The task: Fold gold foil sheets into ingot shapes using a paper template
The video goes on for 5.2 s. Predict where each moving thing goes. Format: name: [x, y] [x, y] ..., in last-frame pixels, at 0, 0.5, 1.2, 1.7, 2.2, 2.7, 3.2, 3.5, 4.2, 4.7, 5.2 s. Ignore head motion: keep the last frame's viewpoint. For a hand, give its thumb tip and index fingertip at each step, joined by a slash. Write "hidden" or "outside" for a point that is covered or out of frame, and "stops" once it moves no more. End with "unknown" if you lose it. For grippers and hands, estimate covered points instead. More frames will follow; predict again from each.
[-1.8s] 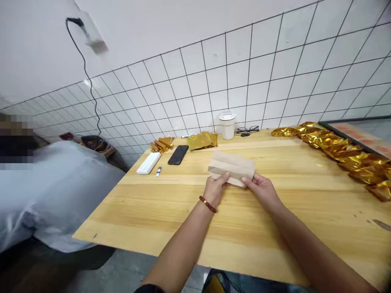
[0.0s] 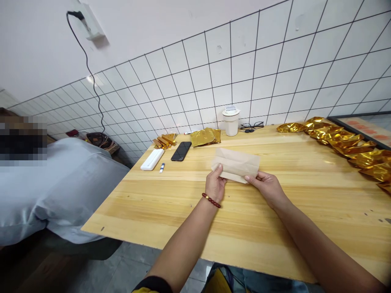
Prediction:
gold foil sheet with tan paper backing: [236, 165] [236, 164] [236, 163] [240, 167] [241, 170] [240, 174] [239, 166] [235, 165] stops
left hand: [223, 164]/[223, 161] [215, 163]/[219, 161] [221, 163]/[224, 160] [230, 168]/[232, 164] [221, 165]/[226, 163] [223, 168]/[227, 167] [237, 174]/[234, 163] [232, 169]/[229, 160] [217, 162]/[220, 159] stops
right hand: [245, 177]/[243, 176] [248, 172]/[249, 179] [249, 173]/[248, 178] [246, 176]/[243, 174] [246, 177]/[241, 175] [246, 181]/[238, 179] [248, 175]/[242, 173] [250, 173]/[247, 177] [250, 172]/[249, 175] [247, 175]/[249, 180] [251, 173]/[251, 179]

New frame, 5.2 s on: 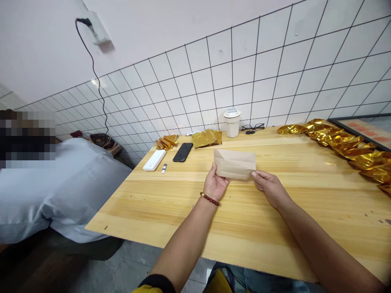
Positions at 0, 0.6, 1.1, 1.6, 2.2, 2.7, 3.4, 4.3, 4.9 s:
left hand: [215, 163]/[220, 161] [221, 163]/[220, 168] [221, 165]/[220, 168] [222, 166]/[224, 167] [223, 165]/[224, 167] [242, 178]/[238, 171] [238, 174]/[236, 169] [225, 165]/[225, 162] [218, 165]/[219, 161]
right hand: [252, 174]/[252, 180] [258, 170]/[259, 174] [258, 170]/[258, 173] [257, 169]/[257, 175] [255, 169]/[255, 175] [253, 171]/[251, 174] [243, 180]/[244, 174] [244, 181]/[243, 173] [244, 180]/[241, 170]

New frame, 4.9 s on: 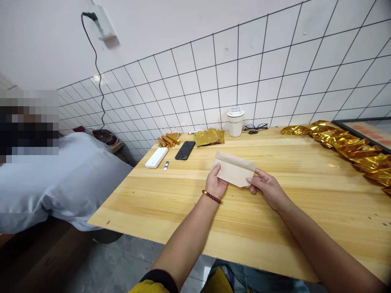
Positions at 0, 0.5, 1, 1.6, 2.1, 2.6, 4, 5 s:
left hand: [221, 164]/[222, 160] [221, 164]/[223, 159] [224, 165]/[225, 160] [220, 163]/[221, 160] [219, 161]/[223, 160] [224, 167]/[226, 161] [234, 167]/[236, 168] [238, 169]/[236, 168]
right hand: [247, 180]/[244, 169] [250, 174]/[248, 165] [248, 174]/[244, 173] [248, 177]/[243, 181] [241, 184]/[241, 180] [247, 178]/[247, 169] [244, 181]/[244, 184] [251, 173]/[247, 175]

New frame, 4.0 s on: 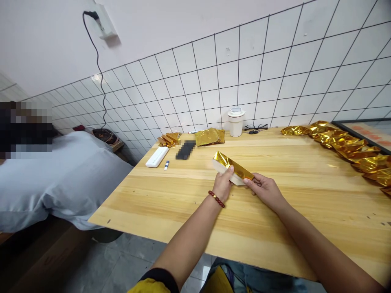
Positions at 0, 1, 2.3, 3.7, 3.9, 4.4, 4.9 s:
left hand: [235, 166]/[236, 167] [239, 168]/[236, 168] [243, 175]/[239, 172] [238, 172]/[235, 169] [243, 174]/[239, 169] [238, 172]/[232, 164] [238, 172]/[233, 167]
right hand: [245, 180]/[245, 183] [251, 173]/[247, 175] [245, 182]/[245, 182] [251, 177]/[250, 176] [249, 178]/[249, 176] [257, 172]/[254, 170] [250, 177]/[249, 175]

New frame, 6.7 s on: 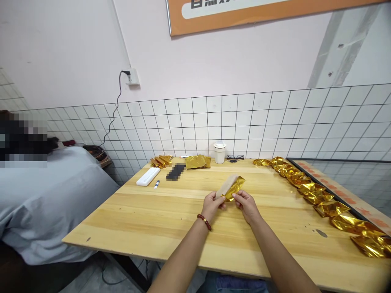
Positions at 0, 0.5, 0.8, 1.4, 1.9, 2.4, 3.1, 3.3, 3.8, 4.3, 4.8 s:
gold foil sheet with tan paper backing: [230, 188] [224, 193] [224, 191] [216, 193] [219, 194] [217, 193] [221, 193] [221, 193] [224, 191] stops
left hand: [228, 197]/[225, 197] [219, 189]/[219, 189] [216, 187]/[218, 189] [210, 186]/[210, 191] [213, 187]/[212, 190] [211, 188]/[210, 185] [214, 189]/[214, 186] [215, 189]/[215, 187] [219, 191]/[220, 190] stops
right hand: [233, 194]/[236, 198] [232, 193]/[233, 197] [231, 194]/[231, 198] [233, 203]/[224, 193] [233, 205]/[219, 201] [225, 205]/[218, 204] [223, 205]/[225, 191] [224, 204]/[225, 198] [230, 196]/[231, 193] [231, 195]/[233, 193] [235, 191]/[234, 195]

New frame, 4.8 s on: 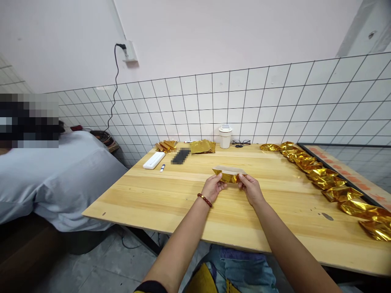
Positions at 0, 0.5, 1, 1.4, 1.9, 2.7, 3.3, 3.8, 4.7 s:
left hand: [223, 174]/[224, 175] [223, 174]/[223, 174] [221, 172]/[223, 174] [221, 171]/[223, 174] [236, 187]/[234, 181] [235, 184]/[232, 185] [235, 185]/[232, 185] [235, 186]/[232, 185] [223, 175]/[223, 174]
right hand: [240, 175]/[238, 179] [239, 176]/[238, 179] [240, 175]/[238, 180] [239, 175]/[238, 182] [237, 176]/[236, 181] [233, 182]/[231, 179] [235, 180]/[237, 184] [236, 179]/[235, 181] [239, 177]/[239, 177]

